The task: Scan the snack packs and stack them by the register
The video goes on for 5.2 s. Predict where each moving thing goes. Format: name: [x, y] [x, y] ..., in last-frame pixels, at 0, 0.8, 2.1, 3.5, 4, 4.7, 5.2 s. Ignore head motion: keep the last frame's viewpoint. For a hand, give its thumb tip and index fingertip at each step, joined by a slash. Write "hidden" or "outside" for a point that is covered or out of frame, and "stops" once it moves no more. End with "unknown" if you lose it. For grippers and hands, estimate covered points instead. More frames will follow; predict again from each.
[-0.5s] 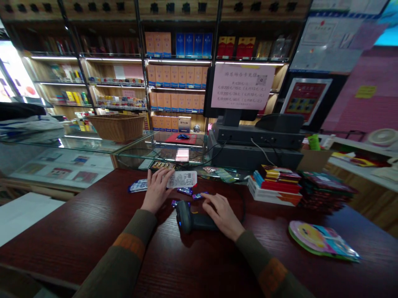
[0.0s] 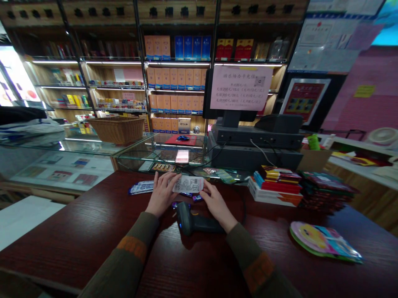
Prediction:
green and yellow snack pack: [187, 184] [188, 182] [195, 180] [220, 180] [280, 197] [334, 230] [331, 234]
left hand: [175, 190]/[180, 176] [176, 188]/[174, 171] [177, 185]/[180, 186] [199, 192]/[202, 177] [253, 210]/[257, 189] [315, 242]/[300, 198] [312, 246]/[301, 205]
right hand: [201, 192]/[201, 179] [201, 193]/[202, 177] [215, 182]/[214, 180] [234, 195]/[237, 177] [294, 210]/[298, 195] [362, 232]/[352, 229] [357, 230]/[348, 234]

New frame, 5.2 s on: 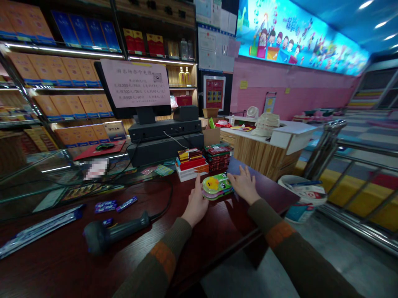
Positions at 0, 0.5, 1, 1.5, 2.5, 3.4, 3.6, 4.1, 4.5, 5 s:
long blue and white snack stick: hidden hidden hidden hidden hidden hidden hidden [90, 203] [102, 199] [101, 200]
long blue and white snack stick: [42, 233] [42, 233] [42, 233] [42, 233] [42, 233] [42, 233] [50, 226] [50, 214] outside outside
left hand: [207, 198]/[200, 173] [204, 201]/[199, 176] [203, 202]/[197, 176] [193, 198]/[188, 175] [124, 194]/[122, 174] [47, 219]/[36, 213] [51, 222]/[42, 220] [84, 210]/[79, 204] [79, 206]/[84, 199] [78, 211]/[86, 201]
right hand: [229, 174]/[229, 179] [228, 177]/[229, 182] [228, 177]/[229, 181] [219, 174]/[219, 175] [161, 183]/[165, 183] [105, 195]/[112, 197] [105, 195]/[112, 197] [117, 192]/[122, 195] [119, 194]/[118, 192] [118, 198]/[116, 194]

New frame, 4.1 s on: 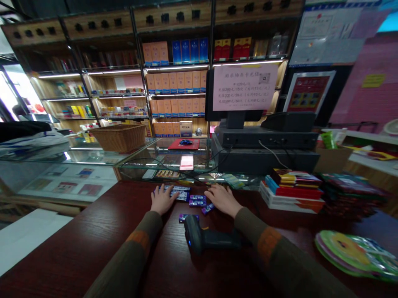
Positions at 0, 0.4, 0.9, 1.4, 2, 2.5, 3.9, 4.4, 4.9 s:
long blue and white snack stick: [179, 189] [190, 191] [189, 190] [192, 190] [199, 183] [212, 190] [202, 190] [192, 187] [189, 187]
left hand: [177, 193]/[172, 186] [176, 189]/[177, 184] [175, 193]/[178, 186] [176, 191]/[178, 184] [182, 184]/[182, 182] [193, 189]/[191, 181] [186, 194]/[189, 186] [176, 192]/[179, 184] [174, 192]/[176, 184]
right hand: [206, 191]/[207, 195] [205, 193]/[202, 189] [203, 195]/[199, 190] [206, 197]/[200, 189] [217, 185]/[214, 184] [235, 190]/[233, 194] [234, 197]/[232, 190] [219, 244]/[215, 212] [220, 253]/[209, 222]

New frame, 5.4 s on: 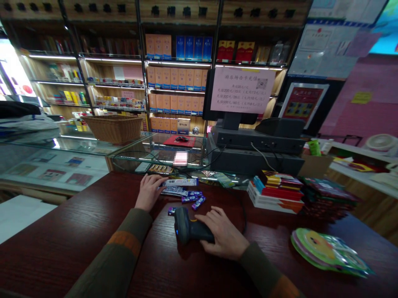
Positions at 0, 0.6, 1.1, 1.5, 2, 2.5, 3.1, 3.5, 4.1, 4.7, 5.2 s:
black barcode scanner: [193, 228] [197, 216] [196, 216] [194, 221] [191, 230] stops
long blue and white snack stick: [180, 182] [184, 181] [185, 183] [186, 182] [185, 180] [188, 182] [195, 189] [197, 191] [197, 192] [201, 189] [211, 187]
left hand: [164, 186]/[168, 178] [169, 185]/[169, 172] [171, 185]/[169, 172] [170, 185]/[169, 172] [171, 185]/[169, 172] [172, 185]/[171, 173] [178, 189]/[180, 179] [179, 191]/[182, 180] [181, 192]/[178, 186] [178, 187]/[179, 188] [188, 187]/[187, 188]
right hand: [204, 242]/[195, 219] [209, 231]/[199, 210] [208, 230]/[199, 212] [207, 235]/[197, 211] [204, 242]/[193, 217] [209, 216]/[205, 201] [217, 192]/[216, 188] [217, 194]/[215, 195] [218, 193]/[216, 194] [224, 192]/[219, 191] [234, 192]/[230, 187]

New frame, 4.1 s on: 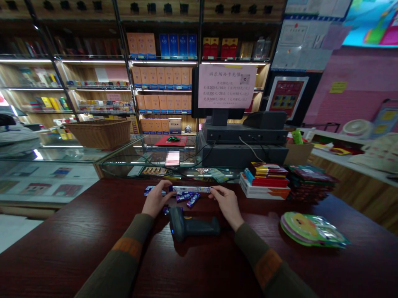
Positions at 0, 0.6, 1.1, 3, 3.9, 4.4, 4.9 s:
long blue and white snack stick: [191, 190] [194, 186] [204, 184] [292, 205] [294, 203] [297, 202] [294, 205]
left hand: [174, 191]/[171, 186] [171, 187]/[172, 188] [180, 186]/[180, 187] [267, 203]/[270, 207] [271, 206]/[276, 206] [268, 204]/[274, 202] [266, 200]/[270, 197]
right hand: [211, 189]/[209, 190] [216, 187]/[212, 186] [225, 186]/[222, 181] [313, 204]/[308, 203] [317, 203]/[307, 202] [323, 204]/[310, 202] [318, 198]/[306, 201]

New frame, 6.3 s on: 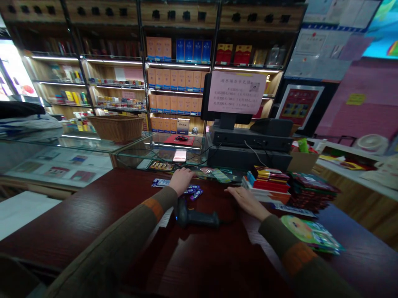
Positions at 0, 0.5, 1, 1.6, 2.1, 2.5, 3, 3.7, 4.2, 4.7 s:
long blue and white snack stick: [162, 181] [162, 181] [176, 184] [175, 184] [184, 180] [194, 181] [196, 179] [196, 181] [187, 179] [181, 176]
left hand: [190, 177]/[194, 178] [178, 179]/[182, 180] [172, 183]/[175, 181] [169, 185]/[174, 182] [177, 181]/[184, 177] [186, 184]/[193, 176] [179, 181]/[184, 174] [179, 184]/[183, 176] [170, 183]/[173, 176] [164, 180]/[167, 173]
right hand: [229, 188]/[224, 193] [219, 188]/[215, 193] [213, 188]/[209, 194] [211, 187]/[207, 193] [203, 181]/[201, 177] [202, 181]/[203, 178] [208, 179]/[209, 179] [212, 181]/[213, 180] [212, 188]/[211, 185] [196, 233]/[193, 204]

